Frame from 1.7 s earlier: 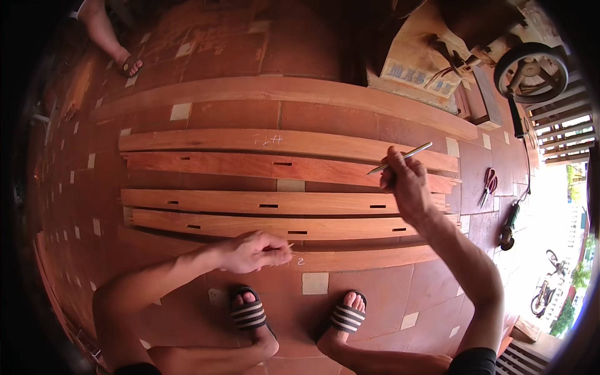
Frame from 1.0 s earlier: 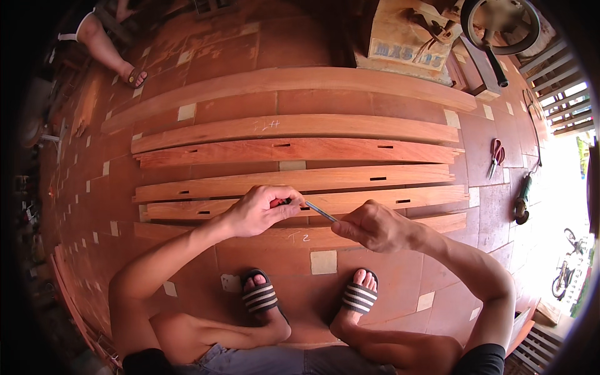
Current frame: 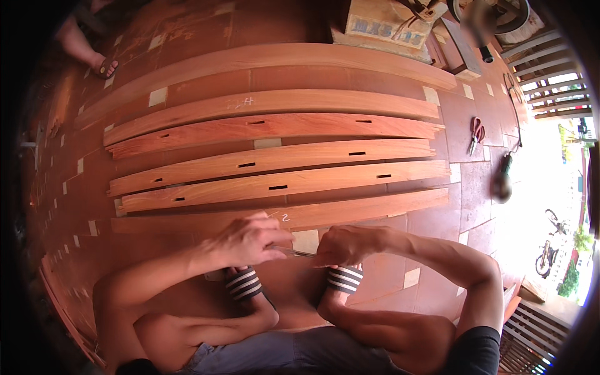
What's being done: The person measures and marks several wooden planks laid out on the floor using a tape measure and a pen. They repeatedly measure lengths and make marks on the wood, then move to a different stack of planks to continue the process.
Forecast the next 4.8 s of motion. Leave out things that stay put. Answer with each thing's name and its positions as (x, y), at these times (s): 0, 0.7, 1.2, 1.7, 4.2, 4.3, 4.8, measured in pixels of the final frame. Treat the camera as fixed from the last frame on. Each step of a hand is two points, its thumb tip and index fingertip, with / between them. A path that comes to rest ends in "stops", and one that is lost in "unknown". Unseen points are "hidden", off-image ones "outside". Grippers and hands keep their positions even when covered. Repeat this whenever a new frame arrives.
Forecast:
ballpoint pen: (344, 196) (382, 171) (398, 143) (358, 146) (403, 133) (392, 131) (392, 128)
red and black tape measure: hidden hidden (199, 170) (211, 162) (117, 179) (113, 186) (116, 186)
light wooden plank with three slots: (277, 184) (280, 182) (288, 161) (287, 140) stops
left hand: (282, 252)/(291, 239) (205, 205)/(203, 179) (202, 186)/(196, 166) (219, 170)/(211, 149) (114, 182)/(114, 178) stops
right hand: (318, 266)/(331, 265) (377, 184)/(373, 160) (392, 156)/(390, 134) (342, 154)/(345, 135) (369, 126)/(367, 130) (372, 127)/(372, 132) (367, 128)/(365, 128)

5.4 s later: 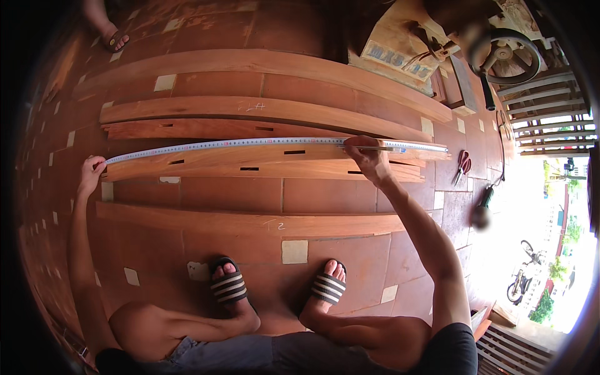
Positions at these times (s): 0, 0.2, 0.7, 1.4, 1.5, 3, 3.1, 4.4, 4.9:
red and black tape measure: (100, 165) (99, 164) (100, 164) (100, 165) (94, 172) (131, 149) (133, 148) (147, 147) (148, 148)
left hand: (102, 164)/(102, 162) (102, 162)/(101, 162) (102, 161)/(101, 161) (101, 164)/(101, 163) (104, 164)/(103, 163) (131, 148)/(133, 144) (136, 146)/(139, 142) (158, 141)/(154, 145) (158, 143)/(154, 147)

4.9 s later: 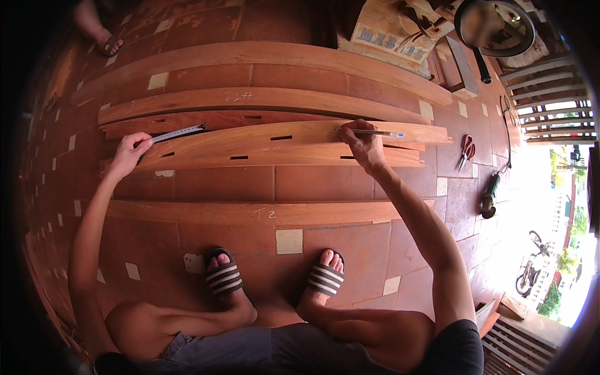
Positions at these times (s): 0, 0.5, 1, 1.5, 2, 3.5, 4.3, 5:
ballpoint pen: (372, 132) (369, 131) (365, 133) (364, 133) (362, 132) (363, 133) (298, 179) (384, 156)
red and black tape measure: (142, 145) (146, 147) (174, 147) (178, 147) (186, 141) (171, 144) (281, 183) (372, 164)
left hand: (151, 140)/(148, 144) (154, 147)/(150, 142) (182, 150)/(178, 140) (192, 161)/(187, 133) (169, 333)/(199, 293) (184, 143)/(180, 122) (242, 149)/(246, 151) (186, 129)/(188, 119)
right hand: (344, 129)/(344, 131) (340, 129)/(341, 131) (332, 131)/(334, 134) (336, 131)/(337, 135) (328, 130)/(333, 132) (333, 131)/(334, 133) (267, 177)/(267, 170) (357, 154)/(361, 162)

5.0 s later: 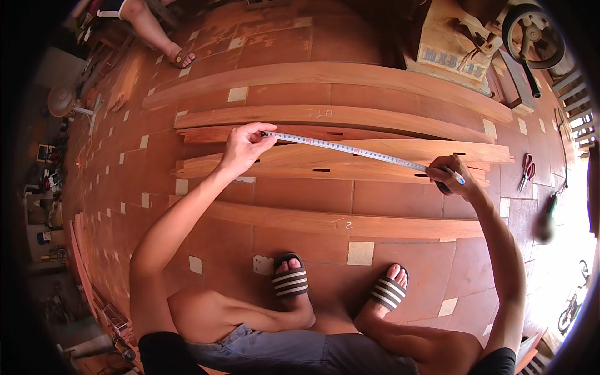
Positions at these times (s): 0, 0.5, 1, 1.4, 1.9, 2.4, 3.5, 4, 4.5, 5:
ballpoint pen: (454, 174) (456, 175) (456, 176) (453, 176) (450, 177) (450, 178) (426, 191) (443, 142) (436, 148) (436, 148)
red and black tape measure: (442, 182) (446, 184) (445, 185) (443, 185) (439, 187) (439, 187) (415, 201) (333, 231) (326, 235) (326, 235)
left hand: (273, 139)/(275, 130) (285, 148)/(285, 140) (286, 149)/(285, 140) (297, 154)/(272, 147) (299, 149)/(267, 137) (296, 148)/(268, 136) (305, 164)/(287, 160) (314, 204)/(309, 205) (305, 216)/(301, 215) (307, 215)/(303, 214)
right hand: (430, 172)/(433, 179) (433, 175)/(436, 182) (432, 177)/(435, 183) (429, 176)/(432, 182) (424, 178)/(427, 184) (425, 178)/(427, 184) (400, 191)/(402, 198) (423, 132)/(414, 142) (411, 149)/(412, 150) (412, 149)/(413, 150)

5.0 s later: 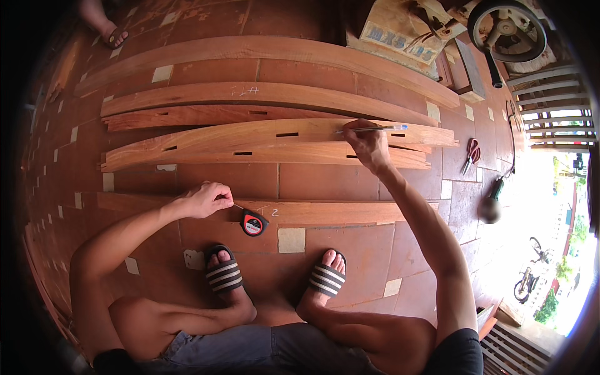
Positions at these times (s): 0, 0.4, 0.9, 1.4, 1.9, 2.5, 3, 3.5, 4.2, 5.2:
ballpoint pen: (373, 129) (375, 129) (376, 132) (371, 134) (372, 134) (370, 135) (371, 133) (352, 180) (338, 209) (343, 202)
red and black tape measure: (253, 223) (253, 223) (253, 223) (252, 220) (252, 191) (243, 194) (242, 194) (242, 193) (237, 192) (332, 198)
left hand: (231, 203)/(228, 202) (232, 203)/(229, 202) (232, 203)/(228, 201) (232, 200)/(227, 202) (228, 195)/(222, 197) (223, 192)/(217, 193) (223, 193)/(217, 193) (223, 194)/(219, 194) (218, 196)/(214, 195) (214, 176)/(214, 173)
right hand: (345, 130)/(346, 130) (344, 132)/(348, 132) (343, 133)/(347, 135) (341, 134)/(343, 137) (341, 135)/(344, 138) (341, 136)/(343, 137) (341, 135)/(343, 135) (327, 187)/(325, 185) (322, 196)/(317, 193) (327, 198)/(327, 189)

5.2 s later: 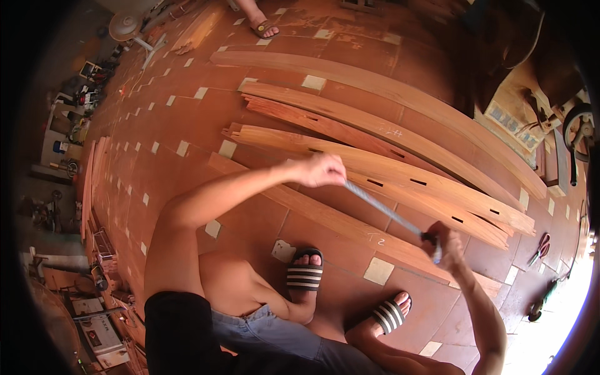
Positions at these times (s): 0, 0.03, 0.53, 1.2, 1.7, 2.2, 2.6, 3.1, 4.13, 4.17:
ballpoint pen: (437, 248) (446, 244) (483, 207) (477, 200) (477, 201) (477, 201) (474, 202) (490, 217) (527, 224) (527, 223)
red and black tape measure: (431, 242) (439, 237) (477, 200) (473, 194) (473, 196) (472, 196) (469, 197) (483, 213) (528, 217) (527, 217)
left hand: (344, 186)/(342, 184) (332, 170)/(331, 168) (242, 125)/(241, 124) (237, 126)/(237, 124) (238, 128)/(238, 125) (237, 128)/(238, 124) (233, 128)/(234, 125) (227, 126)/(230, 124) stops
right hand: (426, 241)/(429, 234) (436, 237)/(437, 231) (473, 198)/(476, 200) (468, 192)/(471, 193) (468, 193)/(472, 194) (467, 195)/(471, 196) (466, 195)/(469, 194) (484, 210)/(488, 210) (521, 214)/(525, 218) (521, 213)/(525, 217)

